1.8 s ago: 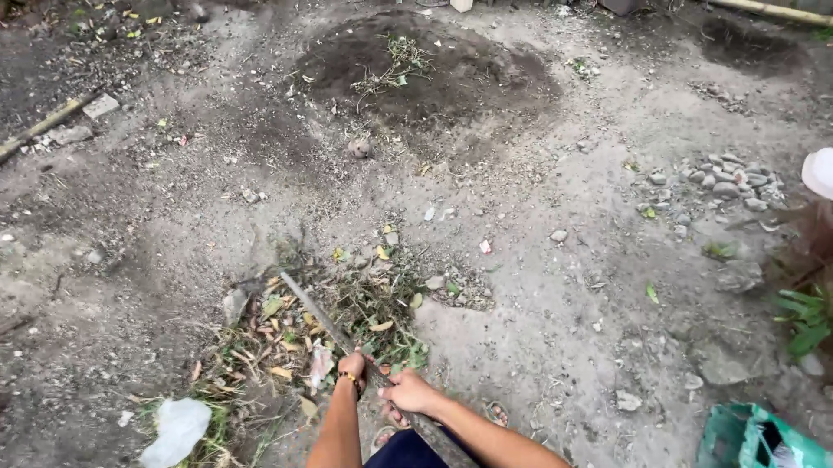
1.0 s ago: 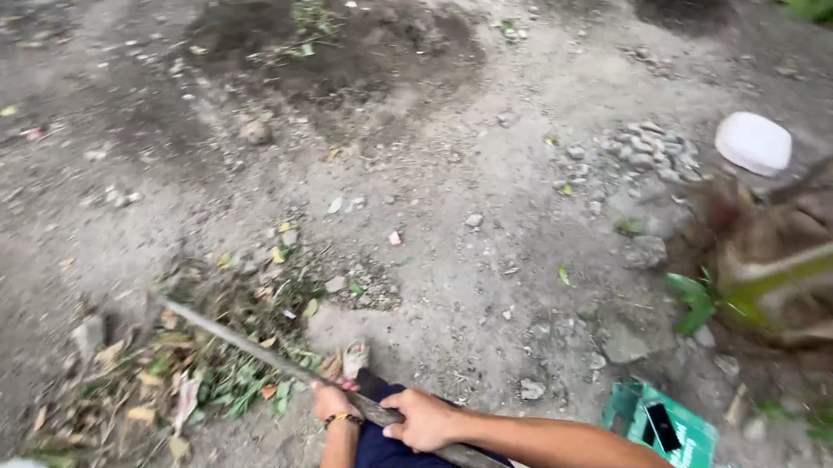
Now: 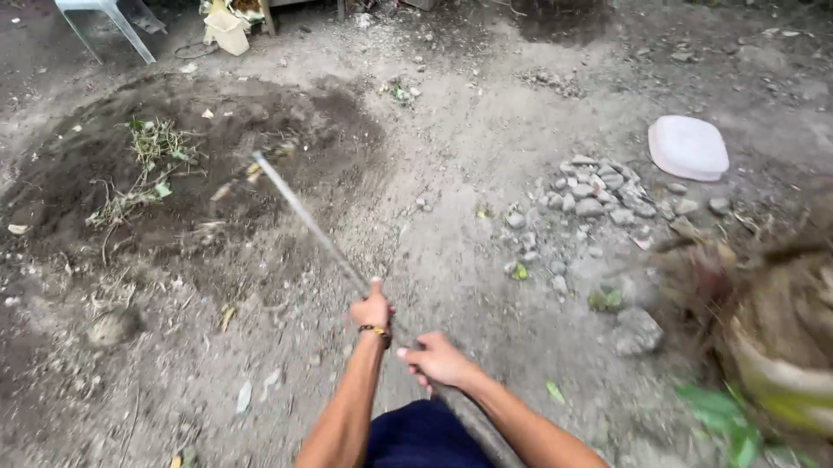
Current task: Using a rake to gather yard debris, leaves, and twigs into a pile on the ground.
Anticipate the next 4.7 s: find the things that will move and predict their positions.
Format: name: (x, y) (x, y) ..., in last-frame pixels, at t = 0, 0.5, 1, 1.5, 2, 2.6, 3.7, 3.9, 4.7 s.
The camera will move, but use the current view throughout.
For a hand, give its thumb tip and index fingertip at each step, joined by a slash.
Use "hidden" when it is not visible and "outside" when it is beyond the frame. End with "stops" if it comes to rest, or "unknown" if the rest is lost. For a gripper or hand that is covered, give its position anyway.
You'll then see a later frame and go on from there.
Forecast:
long-handled rake: (351, 276) (383, 117) (394, 34) (386, 39) (375, 47) (330, 100) (362, 77) (368, 87) (334, 137)
small clump of green leaves and twigs: (400, 92) (400, 92) (400, 92) (400, 92) (382, 14) (350, 53) (362, 61) (362, 61) (339, 62)
left hand: (377, 277)/(383, 297) (402, 126)/(409, 149) (402, 34)/(405, 55) (391, 59)/(394, 64) (382, 58)/(386, 64) (327, 114)/(334, 122) (360, 95)/(368, 107) (372, 107)/(375, 122) (324, 165)/(328, 177)
right hand: (397, 353)/(413, 364) (412, 169)/(419, 179) (400, 62)/(401, 68) (383, 57)/(384, 56) (376, 69)/(374, 73) (330, 122)/(325, 126) (365, 89)/(360, 98) (369, 100)/(364, 106) (330, 156)/(323, 162)

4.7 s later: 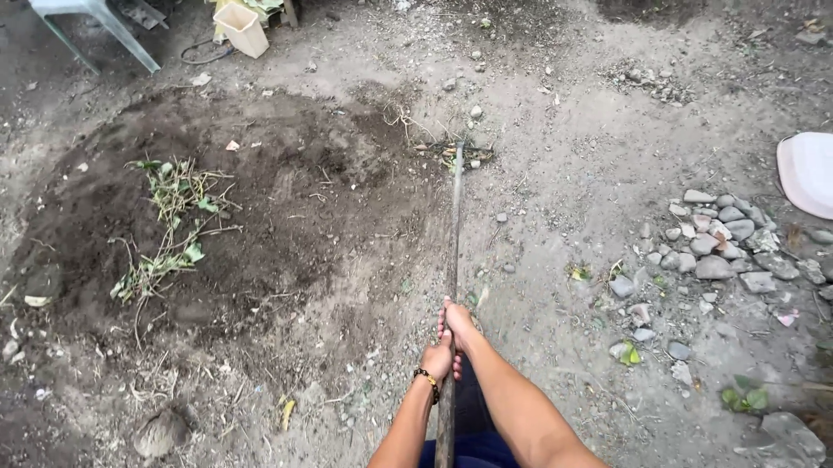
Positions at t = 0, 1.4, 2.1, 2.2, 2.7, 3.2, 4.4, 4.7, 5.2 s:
long-handled rake: (453, 276) (443, 397) (484, 407) (489, 421) outside outside outside outside outside
small clump of green leaves and twigs: (456, 161) (448, 296) (497, 288) (502, 299) (474, 377) outside (448, 290) stops
left hand: (448, 329)/(457, 353) outside outside outside outside outside outside outside outside
right hand: (446, 297)/(440, 313) (435, 408)/(425, 419) (471, 434)/(468, 438) (474, 442)/(471, 446) outside outside outside outside outside

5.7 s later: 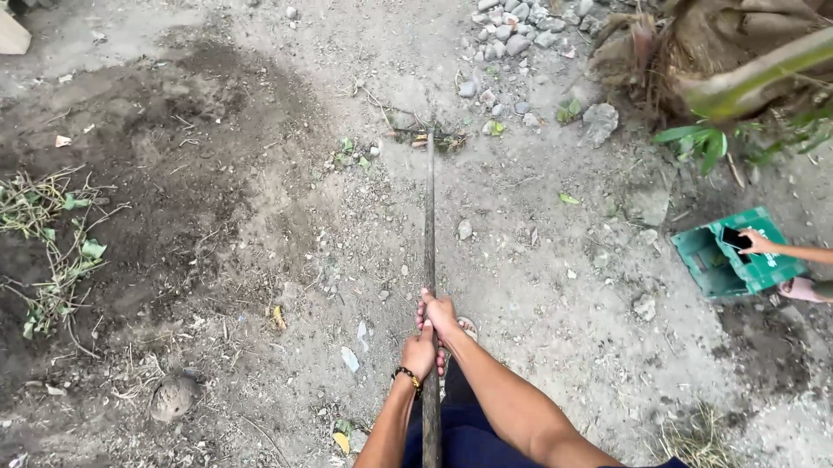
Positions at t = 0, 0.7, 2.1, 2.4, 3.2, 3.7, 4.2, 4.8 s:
long-handled rake: (429, 266) (494, 233) (492, 278) (459, 324) (514, 249) (506, 232) (478, 269) (451, 359)
left hand: (432, 326)/(444, 349) (478, 299)/(484, 325) (472, 326)/(474, 351) (425, 388)/(423, 423) (486, 319)/(489, 341) (496, 286)/(501, 311) (461, 322)/(469, 345) (436, 428)/(446, 463)
right hand: (422, 288)/(419, 305) (478, 258)/(469, 270) (470, 294)/(459, 306) (421, 360)/(417, 365) (482, 281)/(476, 294) (477, 268)/(474, 279) (450, 297)/(445, 311) (427, 408)/(423, 408)

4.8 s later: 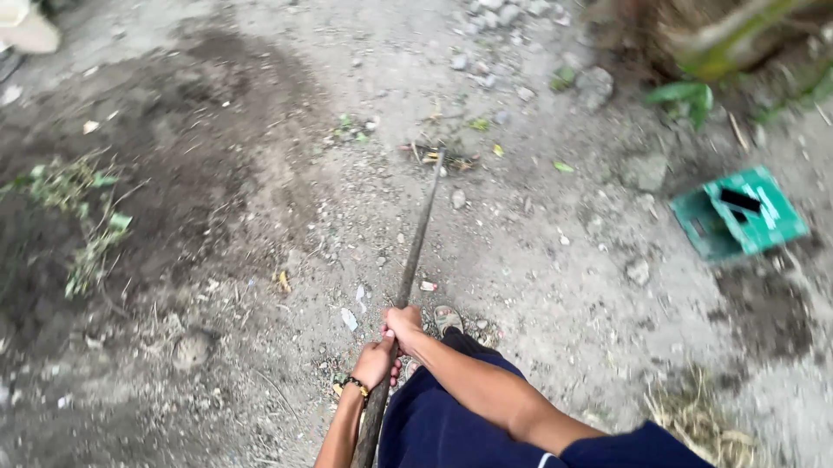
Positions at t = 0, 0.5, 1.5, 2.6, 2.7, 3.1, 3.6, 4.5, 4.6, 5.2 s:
long-handled rake: (409, 276) (412, 225) (425, 164) (494, 297) (506, 313) (527, 287) (520, 243) (572, 334) (579, 346) outside
small clump of green leaves and twigs: (349, 130) (349, 130) (368, 79) (454, 191) (464, 204) (485, 191) (478, 188) (521, 243) (532, 254) (586, 370)
left hand: (392, 330)/(399, 358) (415, 287)/(433, 306) (457, 193)/(478, 197) (531, 367)/(564, 385) (550, 385)/(579, 403) (583, 367)/(604, 384) (539, 262)/(562, 274) (613, 378)/(640, 385) (626, 396)/(653, 406) outside
right hand: (388, 318)/(384, 318) (405, 269)/(404, 275) (432, 180)/(438, 195) (507, 349)/(513, 354) (513, 363)/(519, 371) (539, 334)/(557, 359) (542, 259)/(539, 264) (572, 350)/(572, 353) (575, 365)/(573, 367) outside

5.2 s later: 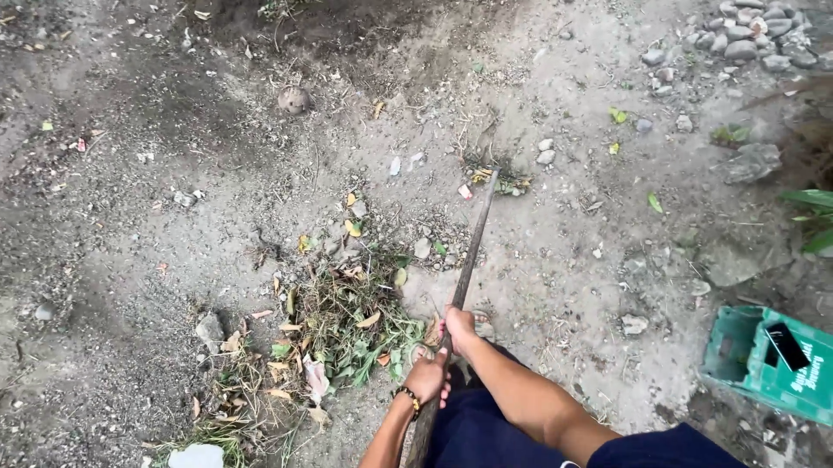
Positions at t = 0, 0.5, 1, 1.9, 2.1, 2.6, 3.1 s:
long-handled rake: (462, 286) (478, 275) (553, 191) (572, 193) (545, 208) (462, 289) (412, 341)
small clump of green leaves and twigs: (497, 182) (504, 192) (499, 187) (499, 187) (499, 187) (499, 187) (468, 225)
left hand: (442, 348)/(448, 378) (447, 357)/(451, 389) (525, 242)/(522, 271) (570, 222)/(567, 242) (525, 241)/(522, 259) (433, 328)/(429, 343) (367, 422)/(358, 440)
right hand: (447, 303)/(443, 315) (457, 305)/(452, 314) (531, 207)/(526, 214) (564, 192)/(561, 203) (531, 211)/(528, 221) (440, 292)/(443, 295) (376, 372)/(377, 373)

